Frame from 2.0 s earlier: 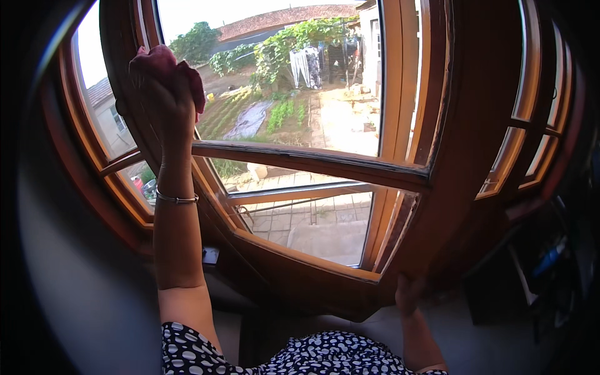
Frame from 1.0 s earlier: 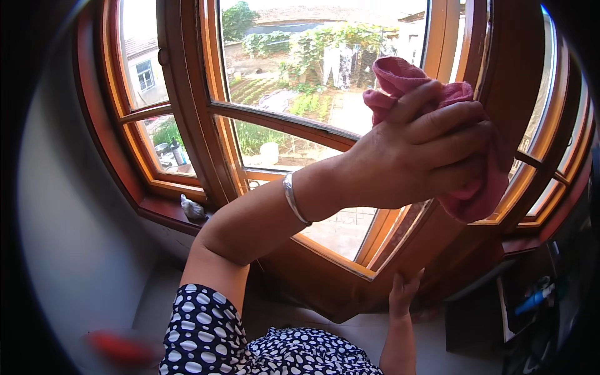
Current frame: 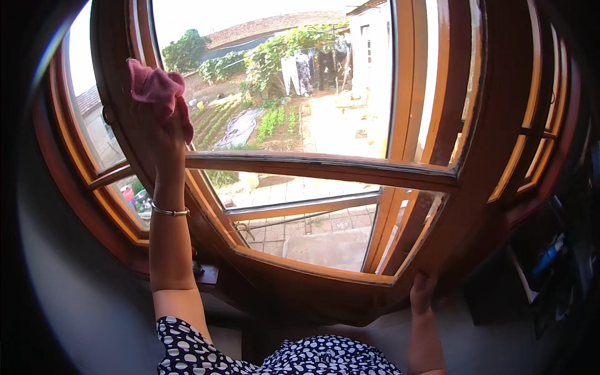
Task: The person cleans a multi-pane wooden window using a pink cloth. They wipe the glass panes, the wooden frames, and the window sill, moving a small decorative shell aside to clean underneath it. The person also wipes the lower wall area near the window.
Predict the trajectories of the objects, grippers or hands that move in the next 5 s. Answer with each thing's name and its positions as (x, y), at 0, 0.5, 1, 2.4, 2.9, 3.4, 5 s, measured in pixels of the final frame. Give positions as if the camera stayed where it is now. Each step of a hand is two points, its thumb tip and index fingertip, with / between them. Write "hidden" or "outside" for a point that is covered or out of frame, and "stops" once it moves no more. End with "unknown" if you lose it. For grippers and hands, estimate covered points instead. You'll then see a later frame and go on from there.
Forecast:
pink cloth: (159, 91) (416, 95) outside hidden hidden outside hidden
wooden door with glass panes: (323, 168) (314, 164) (292, 162) (295, 175) (285, 206) (316, 190) (320, 213)
left hand: (183, 97)/(159, 78) (400, 140)/(426, 114) unknown
right hand: (415, 272)/(428, 255) (410, 265)/(424, 251) (406, 262)/(417, 247) (402, 284)/(415, 270) (393, 321)/(418, 298) (407, 306)/(420, 293) (409, 314)/(429, 300)

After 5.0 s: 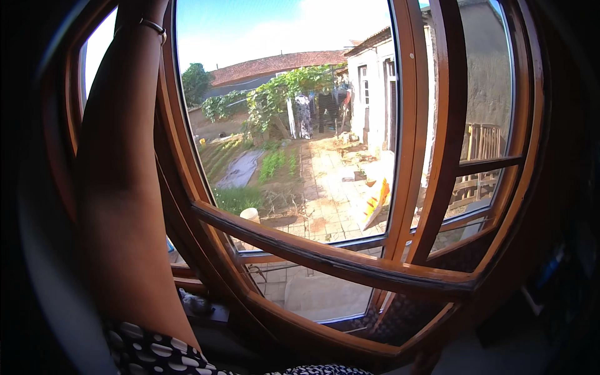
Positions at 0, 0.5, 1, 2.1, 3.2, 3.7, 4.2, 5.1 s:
pink cloth: hidden (179, 63) (183, 163) hidden (345, 139) hidden hidden (395, 249)
wooden door with glass panes: (323, 258) (335, 243) (339, 231) (313, 243) (315, 233) (307, 196) (310, 185) (282, 185)
right hand: (412, 347)/(430, 333) (426, 347)/(440, 336) (420, 346)/(433, 333) (408, 348)/(421, 333) (397, 330)/(408, 317) (400, 294)/(407, 283) (395, 283)/(401, 273) (394, 294)/(402, 280)

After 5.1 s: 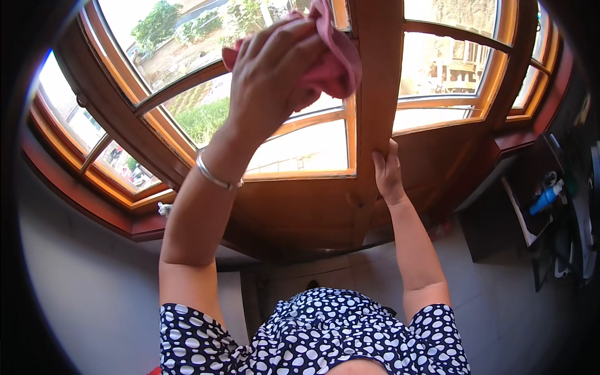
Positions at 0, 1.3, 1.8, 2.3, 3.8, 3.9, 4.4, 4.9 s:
pink cloth: (319, 56) (164, 124) (213, 166) (212, 152) (234, 90) (238, 84) (255, 159) (268, 142)
left hand: (324, 76)/(327, 38) (241, 269)/(242, 267) (234, 240)/(232, 233) (236, 229)/(232, 220) (228, 198)/(226, 183) (228, 199)/(227, 185) (228, 199)/(223, 186) (244, 198)/(240, 181)
right hand: (369, 152)/(377, 137) (181, 134)/(163, 137) (220, 178)/(211, 173) (223, 167)/(219, 165) (246, 113)/(231, 112) (248, 103)/(231, 99) (261, 167)/(255, 168) (274, 156)/(268, 154)

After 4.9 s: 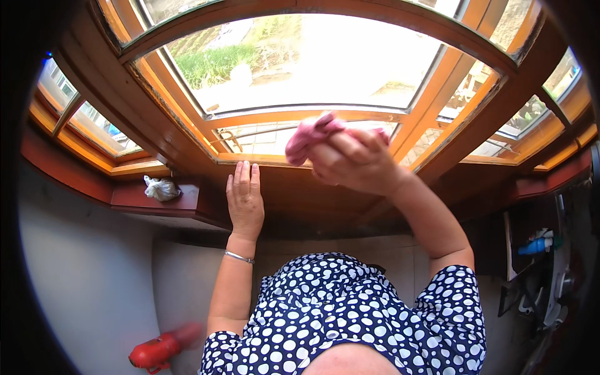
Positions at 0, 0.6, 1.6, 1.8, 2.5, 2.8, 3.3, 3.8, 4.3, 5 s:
pink cloth: (321, 136) (356, 150) (442, 83) (430, 118) (376, 161) (428, 61) (369, 156) (360, 151) (350, 132) (362, 145)
right hand: (324, 157)/(318, 153) (354, 169)/(350, 167) (430, 99)/(436, 86) (419, 130)/(424, 119) (372, 172)/(369, 161) (443, 85)/(428, 53) (367, 163)/(364, 149) (359, 163)/(356, 151) (352, 140)/(342, 130) (363, 154)/(358, 143)

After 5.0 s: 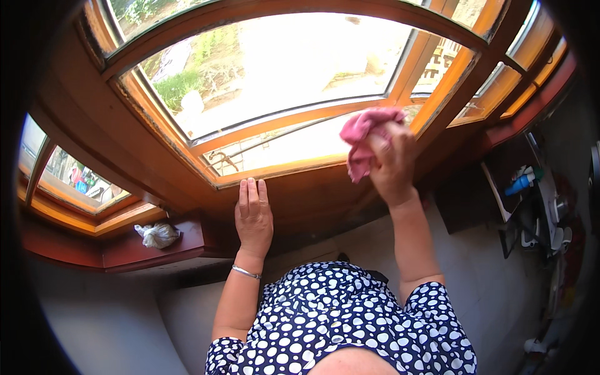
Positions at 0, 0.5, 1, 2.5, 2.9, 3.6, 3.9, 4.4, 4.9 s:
pink cloth: (367, 133) (307, 120) (314, 172) (198, 81) (180, 111) (235, 182) (170, 105) (298, 50) (441, 71)
left hand: (263, 202)/(262, 182) (264, 204)/(266, 183) (234, 208)/(217, 188) (229, 209)/(220, 186) (229, 209)/(221, 187) (228, 213)/(229, 197) (226, 216)/(227, 199) (222, 215)/(221, 200) (222, 216)/(219, 201)
right hand: (367, 142)/(364, 132) (305, 130)/(291, 129) (318, 180)/(305, 177) (212, 100)/(184, 97) (189, 132)/(171, 126) (243, 198)/(230, 193) (178, 141)/(156, 138) (307, 83)/(291, 65) (438, 79)/(450, 61)

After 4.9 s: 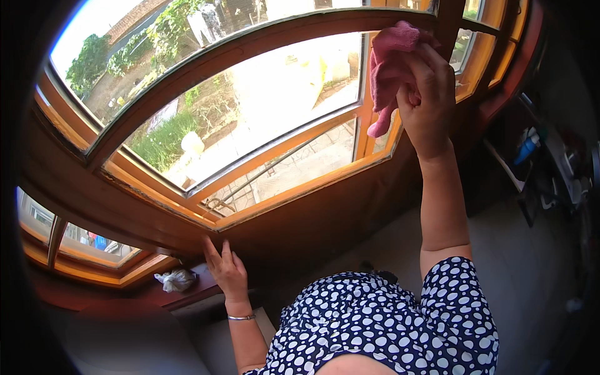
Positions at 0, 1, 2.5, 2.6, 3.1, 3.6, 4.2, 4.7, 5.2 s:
pink cloth: (394, 66) (371, 134) (306, 117) (306, 76) (333, 164) (324, 183) (255, 175) (277, 212) (182, 155)
right hand: (396, 74)/(398, 53) (374, 142)/(370, 130) (314, 122)/(295, 111) (325, 76)/(300, 58) (344, 164)/(329, 157) (329, 186)/(318, 180) (264, 182)/(242, 177) (283, 215)/(266, 212) (193, 144)/(166, 145)

